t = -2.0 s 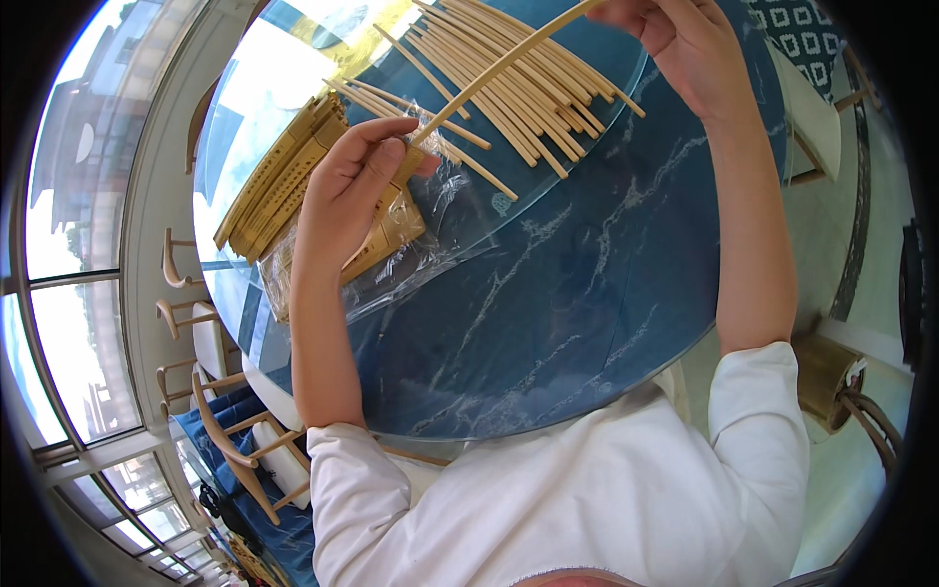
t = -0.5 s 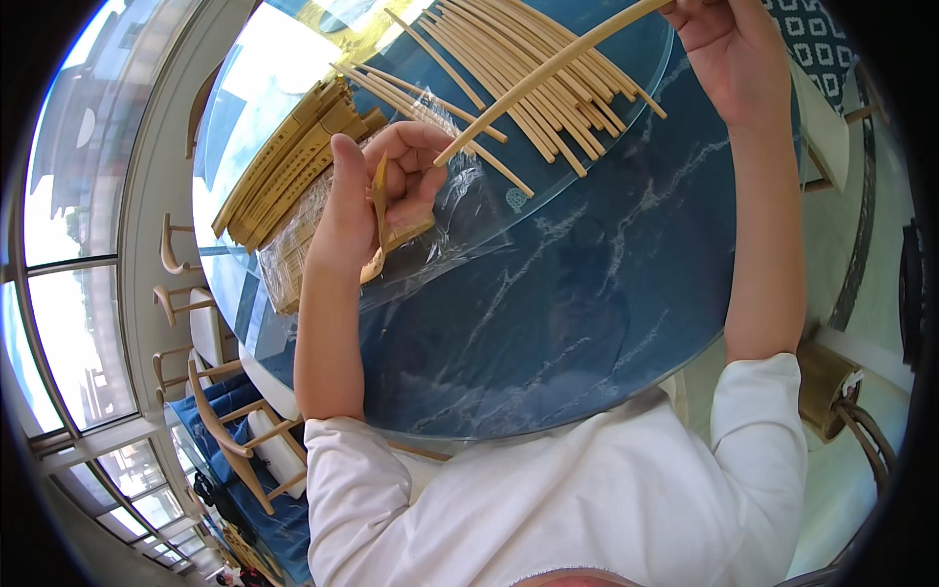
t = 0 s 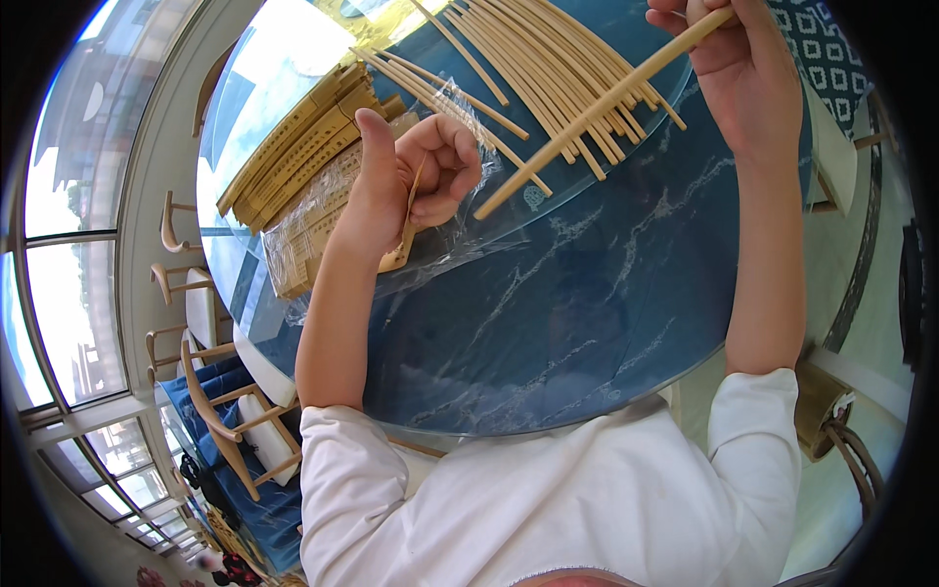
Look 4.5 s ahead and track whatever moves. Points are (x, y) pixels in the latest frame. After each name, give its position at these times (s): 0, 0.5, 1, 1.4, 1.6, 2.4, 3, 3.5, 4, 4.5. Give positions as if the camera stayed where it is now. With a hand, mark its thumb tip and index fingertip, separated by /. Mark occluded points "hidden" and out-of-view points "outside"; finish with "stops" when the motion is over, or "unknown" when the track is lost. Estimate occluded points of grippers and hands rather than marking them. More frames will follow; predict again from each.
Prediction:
round wooden stick: (616, 92) (521, 247) (566, 139) (689, 61) (719, 95) (651, 57) (670, 60) (673, 66) (666, 78) (667, 71)
flat inscribed bamboo slat: (409, 214) (425, 237) (436, 199) (442, 202) (440, 202) (435, 193) (433, 191) (432, 194) (439, 199) (440, 196)
left hand: (339, 110)/(465, 162) (370, 115)/(501, 165) (471, 161)/(502, 153) (468, 148)/(498, 160) (463, 146)/(491, 146) (458, 143)/(485, 124) (455, 143)/(483, 122) (452, 146)/(477, 128) (476, 170)/(496, 140) (472, 173)/(489, 129)
right hand: outside (493, 231)/(458, 205) (520, 147)/(510, 127) (636, 17)/(608, 40) unknown

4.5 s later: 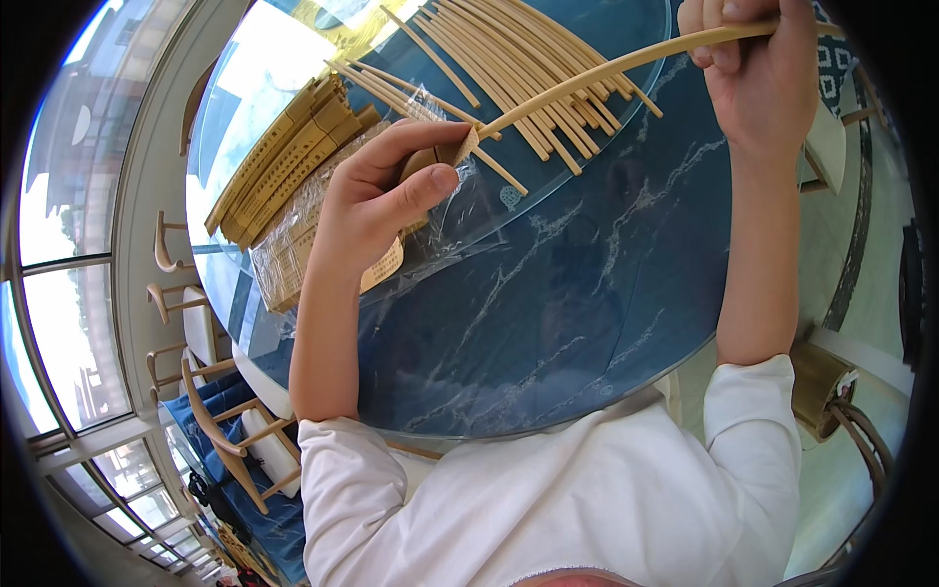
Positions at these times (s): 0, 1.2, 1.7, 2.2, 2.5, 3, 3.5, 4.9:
round wooden stick: (638, 59) (619, 69) (623, 87) (615, 80) (559, 72) (537, 83) (537, 96) (461, 90)
flat inscribed bamboo slat: (415, 203) (429, 210) (452, 217) (443, 204) (363, 210) (325, 207) (317, 218) (300, 196)
left hand: (444, 178)/(461, 131) (438, 174)/(443, 156) (451, 181)/(460, 177) (459, 168)/(465, 152) (417, 141)/(404, 129) (429, 176)/(405, 189) (404, 179)/(396, 185) (372, 154)/(366, 168)

